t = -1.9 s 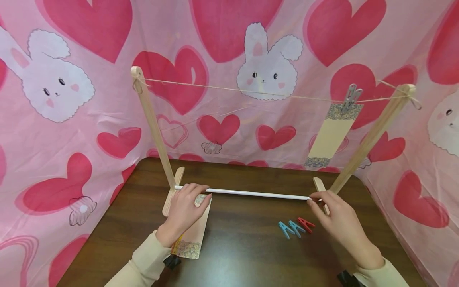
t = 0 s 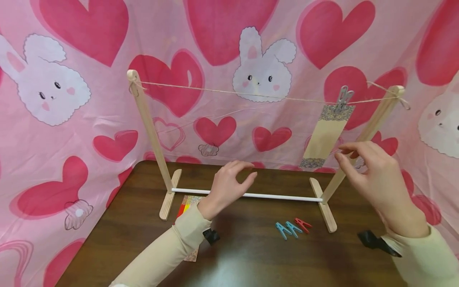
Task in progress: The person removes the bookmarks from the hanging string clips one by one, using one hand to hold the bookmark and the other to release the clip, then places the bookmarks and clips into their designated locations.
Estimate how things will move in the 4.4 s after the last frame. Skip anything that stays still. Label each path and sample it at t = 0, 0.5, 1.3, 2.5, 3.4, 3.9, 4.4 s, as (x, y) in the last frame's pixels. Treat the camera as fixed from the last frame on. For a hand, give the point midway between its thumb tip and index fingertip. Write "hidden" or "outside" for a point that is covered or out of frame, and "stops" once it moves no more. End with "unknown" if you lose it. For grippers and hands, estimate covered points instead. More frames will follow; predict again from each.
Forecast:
left hand: (256, 171) (269, 165) (295, 150) (312, 152) (310, 152) (309, 152) (305, 153)
right hand: (341, 154) (357, 133) (361, 98) (349, 89) (352, 94) (354, 88) (352, 83)

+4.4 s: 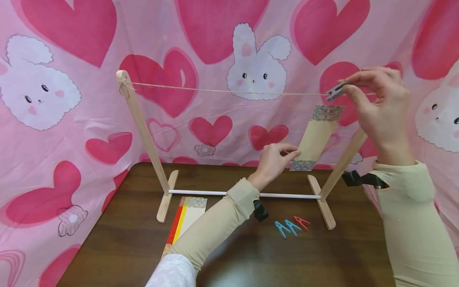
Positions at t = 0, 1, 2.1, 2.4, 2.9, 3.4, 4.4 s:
beige bookmark with patterned ends: (315, 140) (308, 144) (305, 156) (303, 159) (299, 163) (293, 169) (283, 176)
gray clothespin: (337, 92) (346, 92) (351, 115) (348, 120) (345, 126) (340, 135) (330, 154)
left hand: (302, 151) (295, 155) (291, 168) (289, 171) (284, 175) (280, 181) (270, 189)
right hand: (348, 79) (359, 80) (366, 105) (362, 112) (359, 116) (352, 128) (343, 152)

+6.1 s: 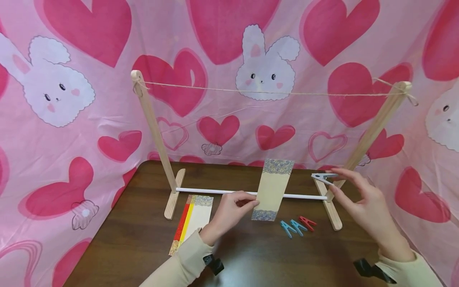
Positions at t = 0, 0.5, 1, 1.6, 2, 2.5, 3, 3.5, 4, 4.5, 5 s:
beige bookmark with patterned ends: (272, 191) (264, 196) (257, 201) (248, 204) (240, 205) (230, 208) (219, 215) (210, 218) (206, 223) (203, 225) (202, 225)
gray clothespin: (324, 177) (321, 182) (309, 192) (302, 199) (299, 206) (294, 210) (289, 216) (286, 219) (282, 221) stops
left hand: (260, 203) (253, 209) (245, 214) (236, 218) (230, 220) (220, 222) (208, 226) (200, 230) (196, 232) (194, 234) (192, 233)
right hand: (335, 182) (333, 190) (321, 199) (313, 205) (308, 210) (304, 216) (298, 221) (294, 224) (288, 228) stops

